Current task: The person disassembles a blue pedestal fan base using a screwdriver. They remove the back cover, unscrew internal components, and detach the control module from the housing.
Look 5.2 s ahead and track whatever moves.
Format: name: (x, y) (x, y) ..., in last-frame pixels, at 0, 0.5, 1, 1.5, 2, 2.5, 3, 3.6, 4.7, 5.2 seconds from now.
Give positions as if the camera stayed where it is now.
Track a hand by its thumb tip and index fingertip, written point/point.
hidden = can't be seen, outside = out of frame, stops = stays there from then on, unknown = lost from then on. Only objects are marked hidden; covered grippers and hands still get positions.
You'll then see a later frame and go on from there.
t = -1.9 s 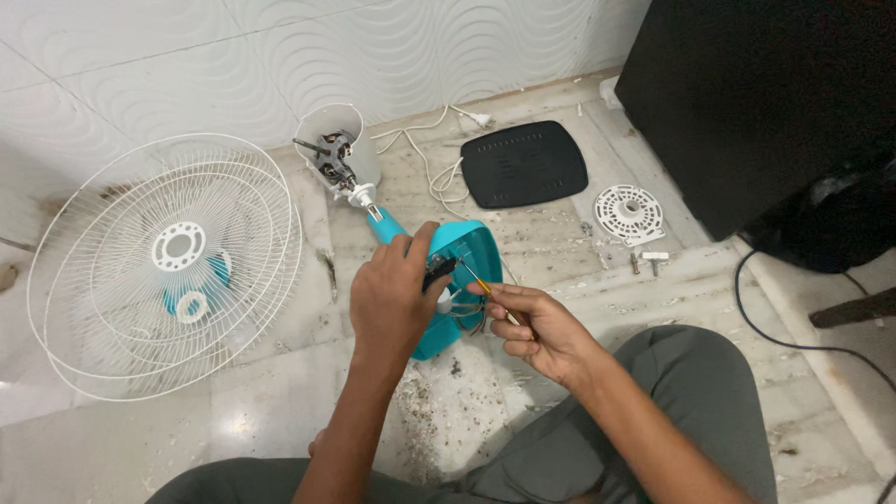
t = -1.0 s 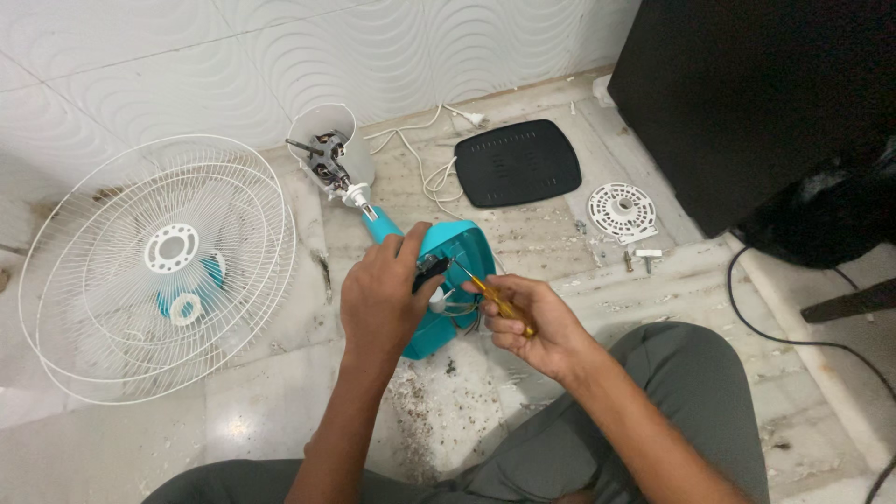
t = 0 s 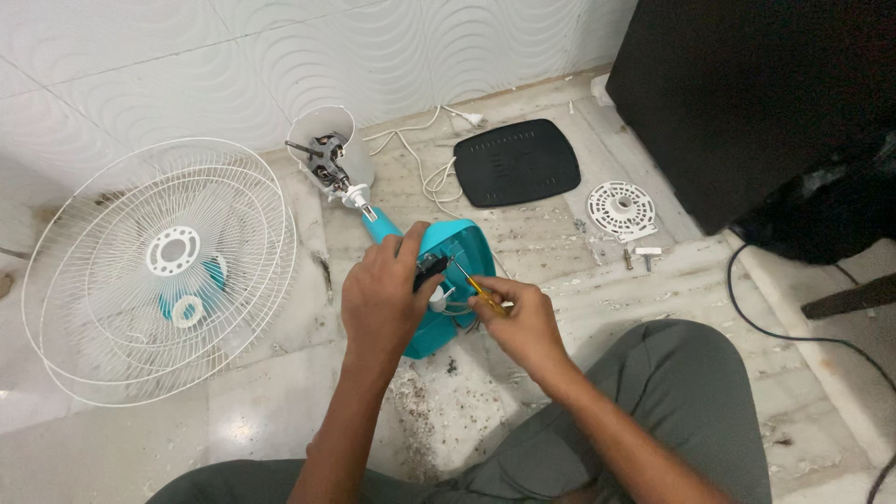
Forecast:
right hand: (474, 301)/(472, 277) (488, 293)/(472, 288) (484, 299)/(473, 270) (490, 296)/(479, 285) (484, 304)/(468, 278) (485, 293)/(485, 278) (471, 299)/(479, 271) (484, 296)/(477, 275) (491, 287)/(491, 275) (492, 295)/(484, 283)

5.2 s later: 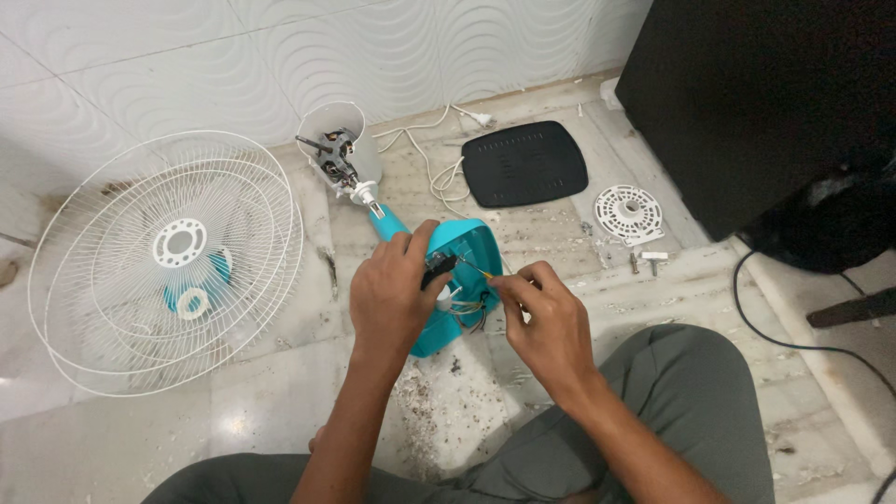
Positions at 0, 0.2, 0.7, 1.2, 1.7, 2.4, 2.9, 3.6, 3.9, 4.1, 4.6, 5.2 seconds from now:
yellow-handled screwdriver: (489, 277) (513, 282) (502, 276) (509, 279) (649, 236) (627, 238) (625, 239) (583, 266) (585, 269) (593, 269) (573, 292) (581, 290)
push-button switch module: (441, 267) (441, 267) (441, 267) (441, 267) (440, 266) (442, 269) (441, 274) (448, 264) (447, 269) (479, 280) (517, 303) (524, 300)
teal fan base with stand and motor: (451, 279) (453, 278) (449, 278) (450, 278) (448, 278) (449, 279) (445, 279) (439, 267) stops
left hand: (448, 279)/(432, 221) (449, 279)/(433, 221) (449, 280)/(433, 222) (451, 280)/(435, 221) (446, 279)/(432, 222) (447, 279)/(434, 224) (445, 289)/(435, 232) (424, 290)/(429, 259) (435, 292)/(446, 268) (466, 308)/(478, 285) (507, 328)/(523, 306) (511, 322)/(501, 279)
right hand: (501, 293)/(494, 280) (515, 293)/(510, 269) (464, 264)/(471, 263) (474, 271)/(477, 260) (627, 260)/(635, 254) (616, 260)/(625, 250) (613, 260)/(619, 251) (558, 272)/(564, 266) (560, 274)/(564, 268) (554, 268)/(551, 263) (534, 327)/(523, 275) (543, 321)/(531, 276)

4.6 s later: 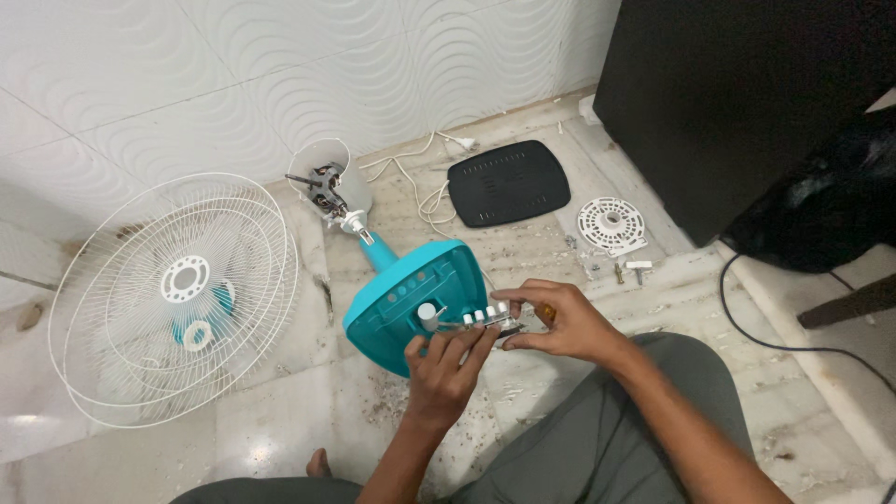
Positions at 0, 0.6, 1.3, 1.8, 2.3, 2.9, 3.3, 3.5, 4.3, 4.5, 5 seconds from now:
left hand: (480, 348)/(493, 326) (485, 343)/(472, 301) (478, 340)/(473, 305) (484, 347)/(484, 304) (485, 354)/(485, 312) (486, 354)/(485, 307) (483, 356)/(483, 314) (483, 359)/(485, 319) (484, 340)/(470, 303) (483, 339)/(469, 294) (479, 342)/(471, 308)
right hand: (506, 346)/(492, 296) (516, 340)/(503, 297) (522, 334)/(507, 295) (516, 341)/(498, 298) (516, 347)/(501, 311) (511, 346)/(497, 305) (515, 348)/(500, 313) (518, 350)/(501, 315) (518, 330)/(508, 310) (517, 330)/(507, 312) (521, 335)/(501, 276)

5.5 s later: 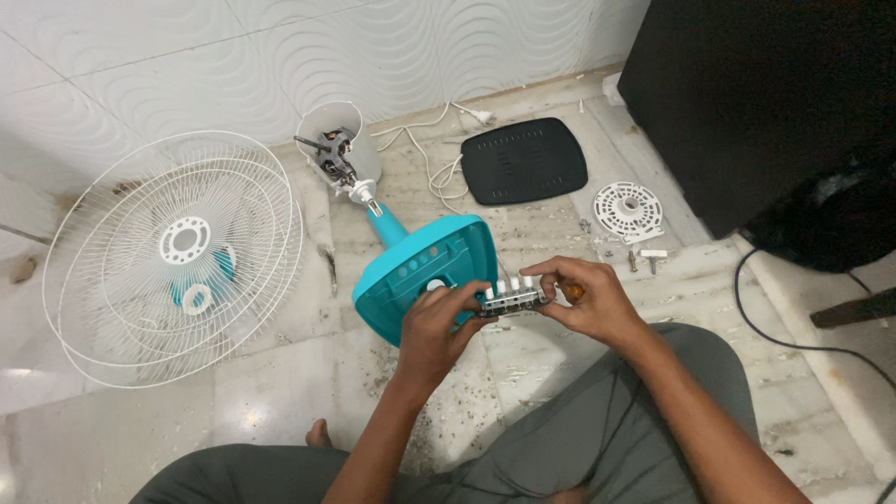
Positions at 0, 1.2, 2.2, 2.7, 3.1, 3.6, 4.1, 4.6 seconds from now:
left hand: (492, 324)/(486, 286) (497, 336)/(500, 286) (494, 339)/(504, 289) (485, 337)/(501, 283) (486, 337)/(506, 288) (487, 325)/(487, 288) (491, 326)/(493, 282) (492, 327)/(500, 287)

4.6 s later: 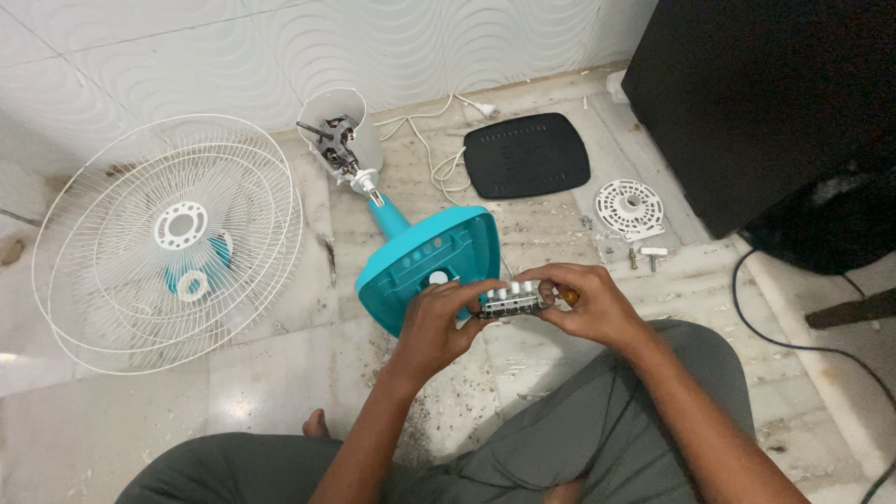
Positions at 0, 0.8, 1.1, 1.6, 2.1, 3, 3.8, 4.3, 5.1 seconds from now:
yellow-handled screwdriver: (567, 295) (568, 295) (567, 296) (565, 295) (569, 292) (600, 222) (586, 233) (547, 245) (483, 297)
push-button switch module: (511, 301) (509, 304) (511, 302) (507, 299) (512, 300) (574, 223) (557, 229) (550, 226) (550, 226)
left hand: (494, 321)/(504, 281) (491, 330)/(511, 285) (497, 329)/(503, 286) (482, 317)/(486, 290) (493, 322)/(499, 287) (499, 315)/(498, 269) (492, 324)/(493, 283) (454, 302)/(452, 279) (424, 320)/(420, 307)
right hand: (540, 316)/(519, 279) (537, 314)/(523, 282) (536, 313)/(526, 286) (531, 313)/(521, 280) (535, 310)/(523, 280) (567, 240)/(595, 222) (555, 240)/(590, 234) (537, 252)/(542, 249) (471, 306)/(479, 299)

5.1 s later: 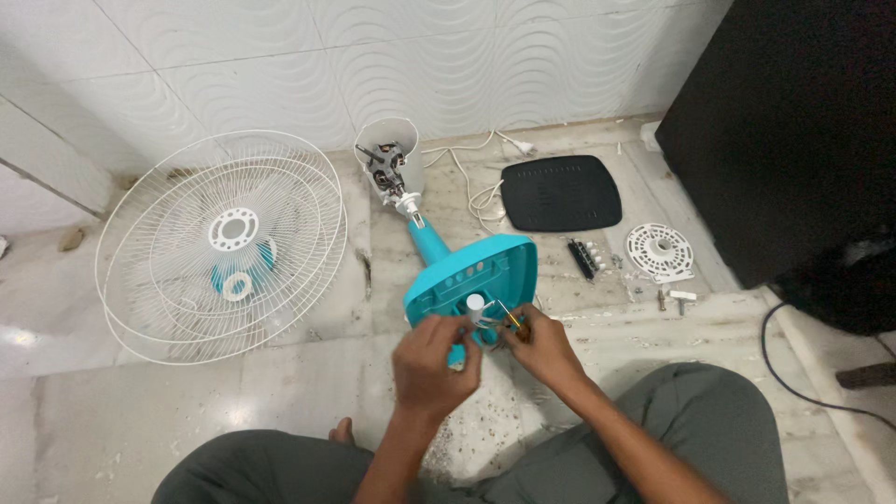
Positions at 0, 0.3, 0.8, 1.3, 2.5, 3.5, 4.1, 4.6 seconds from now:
left hand: (464, 335)/(462, 323) (486, 314)/(469, 287) (482, 312)/(477, 288) stops
right hand: (502, 328)/(510, 322) (504, 328)/(505, 329) (508, 322)/(502, 328) (508, 322)/(498, 330) (508, 320)/(492, 329) (511, 322)/(494, 324) (503, 329)/(500, 320) (508, 329)/(503, 320)

